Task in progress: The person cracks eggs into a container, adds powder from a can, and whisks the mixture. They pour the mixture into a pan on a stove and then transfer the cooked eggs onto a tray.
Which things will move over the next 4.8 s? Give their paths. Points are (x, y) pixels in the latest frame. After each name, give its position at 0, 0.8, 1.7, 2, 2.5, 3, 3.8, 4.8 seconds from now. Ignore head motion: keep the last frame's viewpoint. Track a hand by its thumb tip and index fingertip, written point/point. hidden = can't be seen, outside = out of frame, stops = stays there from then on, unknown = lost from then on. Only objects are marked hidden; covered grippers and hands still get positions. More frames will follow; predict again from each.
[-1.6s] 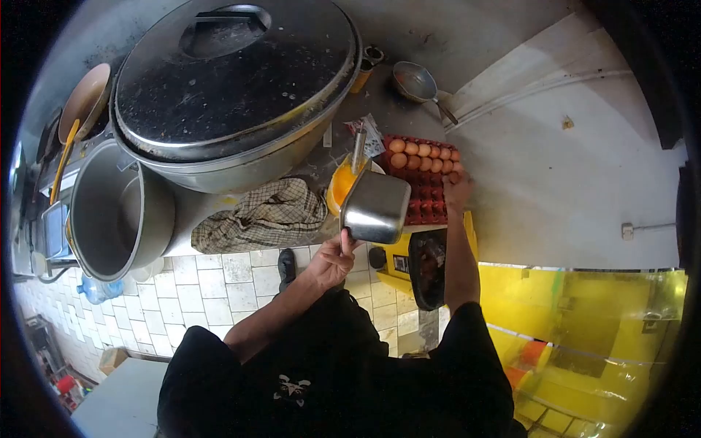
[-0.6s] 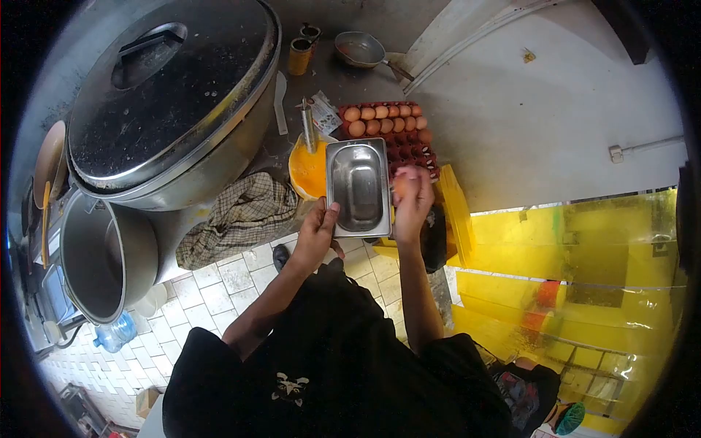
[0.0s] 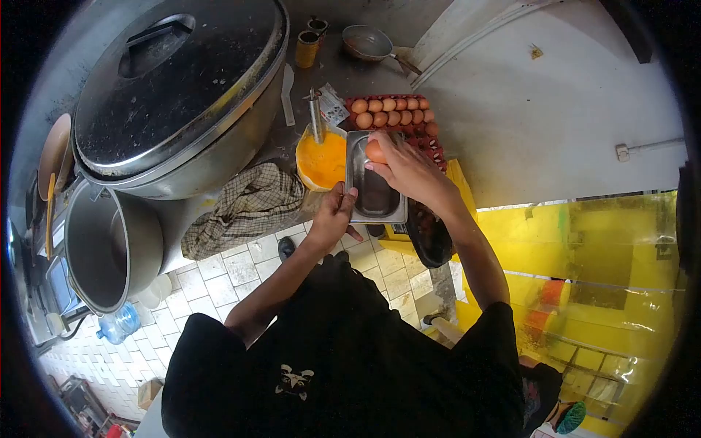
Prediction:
small rectangular steel container: (375, 181) (372, 179) (337, 162) (346, 162) (364, 176) (372, 184) (362, 184) (363, 192)
brown egg: (432, 129) (432, 129) (431, 125) (443, 134) (413, 171) (388, 156) (394, 152) (355, 170)
left hand: (356, 189)/(361, 191) (351, 188)/(358, 191) (312, 192)/(332, 180) (306, 192)/(320, 186) (342, 192)/(347, 188) (352, 193)/(356, 194) (344, 197)/(349, 194) (345, 200)/(348, 203)
right hand: (372, 164)/(378, 140) (383, 157)/(383, 127) (419, 131)/(430, 127) (454, 127)/(444, 124) (405, 159)/(406, 161) (379, 171)/(384, 144) (384, 157)/(394, 138) (354, 179)/(360, 154)

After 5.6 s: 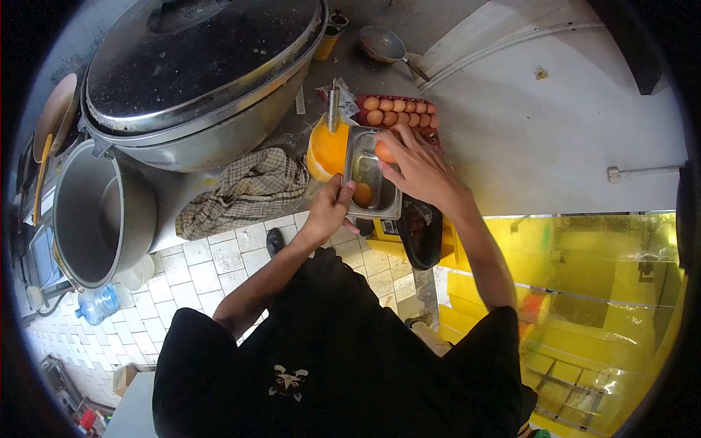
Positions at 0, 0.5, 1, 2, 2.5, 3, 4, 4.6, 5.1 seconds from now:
small rectangular steel container: (372, 175) (374, 172) (375, 157) (423, 182) (263, 227) (221, 213) (175, 208) stops
brown egg: (386, 150) (454, 185) hidden hidden hidden hidden hidden hidden hidden
left hand: (354, 182)/(357, 188) (346, 181)/(353, 183) (355, 189)/(370, 174) (406, 199)/(408, 196) (269, 245)/(273, 240) (240, 217)/(245, 221) (169, 287)/(179, 288) (66, 200)/(66, 206) (67, 186)/(68, 187)
right hand: (383, 161)/(384, 136) (447, 185)/(463, 175) (425, 231)/(437, 230) (419, 227)/(422, 223) (336, 261)/(333, 250) (277, 192)/(273, 178) (269, 188)/(271, 183) (260, 225)/(265, 214) (228, 278)/(230, 273)

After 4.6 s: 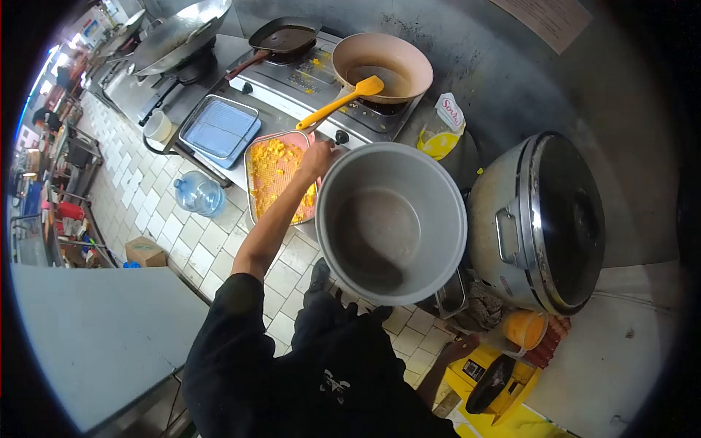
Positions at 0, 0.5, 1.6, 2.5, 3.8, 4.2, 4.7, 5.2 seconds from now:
yellow spatula: (341, 103) (341, 103) (341, 103) (341, 103) (355, 96) (346, 101) stops
left hand: (338, 149)/(329, 151) (348, 139)/(344, 139) (344, 148)/(344, 159) (309, 90)/(309, 100) (336, 108)/(327, 113) (335, 108)/(320, 78) (321, 324)/(317, 320) (316, 307)/(315, 303)
right hand: (468, 337)/(475, 333) (415, 347)/(416, 344) (361, 354)/(357, 349) (393, 344)/(387, 341) (420, 336)/(417, 332) (454, 320)/(454, 316) (360, 313)/(359, 313) (364, 310)/(364, 309)

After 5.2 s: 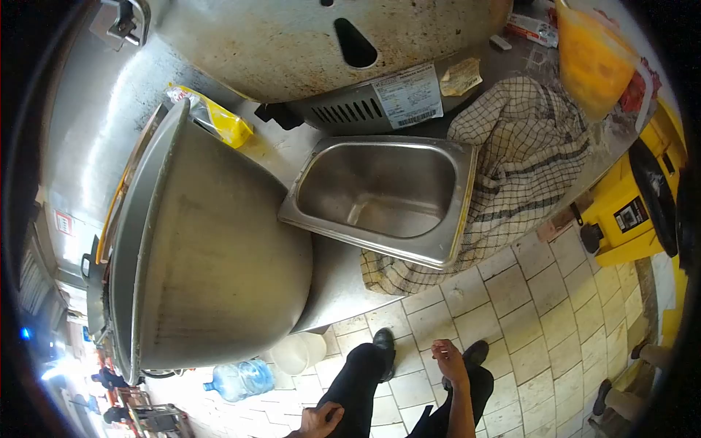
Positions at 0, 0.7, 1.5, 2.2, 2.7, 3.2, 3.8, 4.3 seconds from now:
pink frying pan: (142, 148) (142, 148) (142, 148) (142, 148) (142, 148) (142, 148) (153, 161) (154, 163)
yellow spatula: (111, 219) (111, 219) (111, 219) (111, 219) (111, 219) (111, 219) (128, 214) (134, 220)
left hand: (343, 410)/(339, 407) outside (229, 99)/(236, 99) (288, 125)/(293, 135) (272, 129)/(275, 120) (81, 160)/(87, 159) (126, 240)/(131, 242) (135, 244)/(136, 246)
right hand: (432, 347)/(435, 344) (456, 365)/(445, 371) (569, 432)/(557, 434) outside unknown

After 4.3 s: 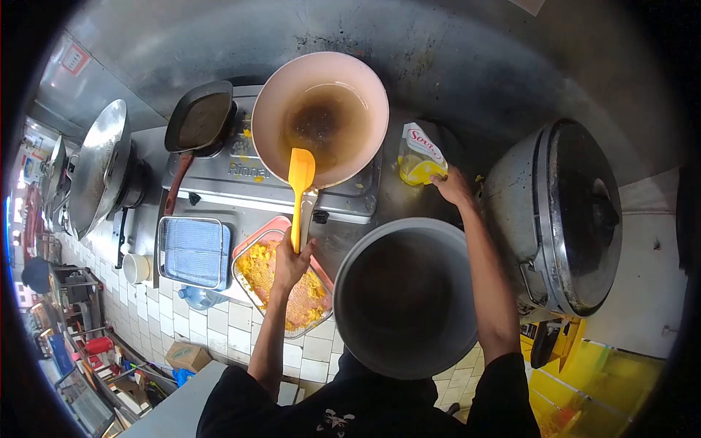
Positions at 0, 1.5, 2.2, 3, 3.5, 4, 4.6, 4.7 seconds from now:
pink frying pan: (320, 119) (341, 127) (351, 124) (379, 123) stops
yellow spatula: (298, 197) (325, 186) (320, 183) (359, 213) stops
yellow powder can: hidden hidden hidden (594, 218) (582, 197) (624, 254) (608, 327) (607, 329)
left hand: (313, 241)/(307, 238) (322, 229)/(312, 222) (316, 216)/(307, 215) (517, 394)/(488, 395) (572, 374)/(554, 369) (606, 324)/(614, 308) (602, 326)/(612, 315) (601, 328)/(612, 318)
right hand: (432, 177)/(438, 166) (471, 345)/(492, 327) (501, 367)/(514, 358) (597, 239)/(596, 233) (574, 196)/(583, 194) (614, 254)/(625, 242) (617, 343)/(623, 341) (615, 340)/(621, 340)

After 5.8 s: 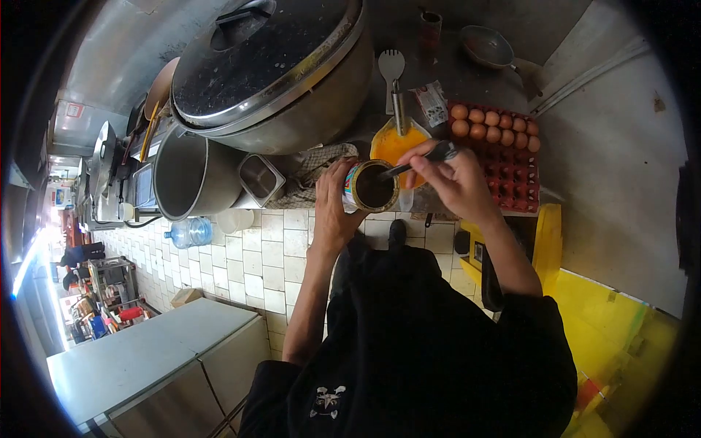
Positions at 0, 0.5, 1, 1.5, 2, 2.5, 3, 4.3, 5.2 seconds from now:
yellow powder can: (370, 186) (355, 178) (311, 191) (346, 208) (359, 201) (308, 203) (313, 197) (393, 171) (451, 44)
metal spoon: (414, 163) (425, 150) (447, 145) (445, 174) (442, 175) (447, 155) (440, 155) (435, 146) (471, 36)
left hand: (372, 202)/(350, 160) (363, 194)/(334, 157) (332, 205)/(295, 178) (361, 226)/(328, 188) (373, 220)/(334, 179) (336, 215)/(303, 194) (340, 209)/(308, 189) (392, 200)/(372, 152) (314, 221)/(307, 213)
right hand: (415, 163)/(405, 165) (472, 135)/(457, 137) (478, 144)/(468, 142) (512, 163)/(499, 156) (510, 165)/(495, 156) (469, 161)/(461, 154) (458, 157)/(452, 153) (439, 155)/(433, 135) (450, 35)/(483, 21)

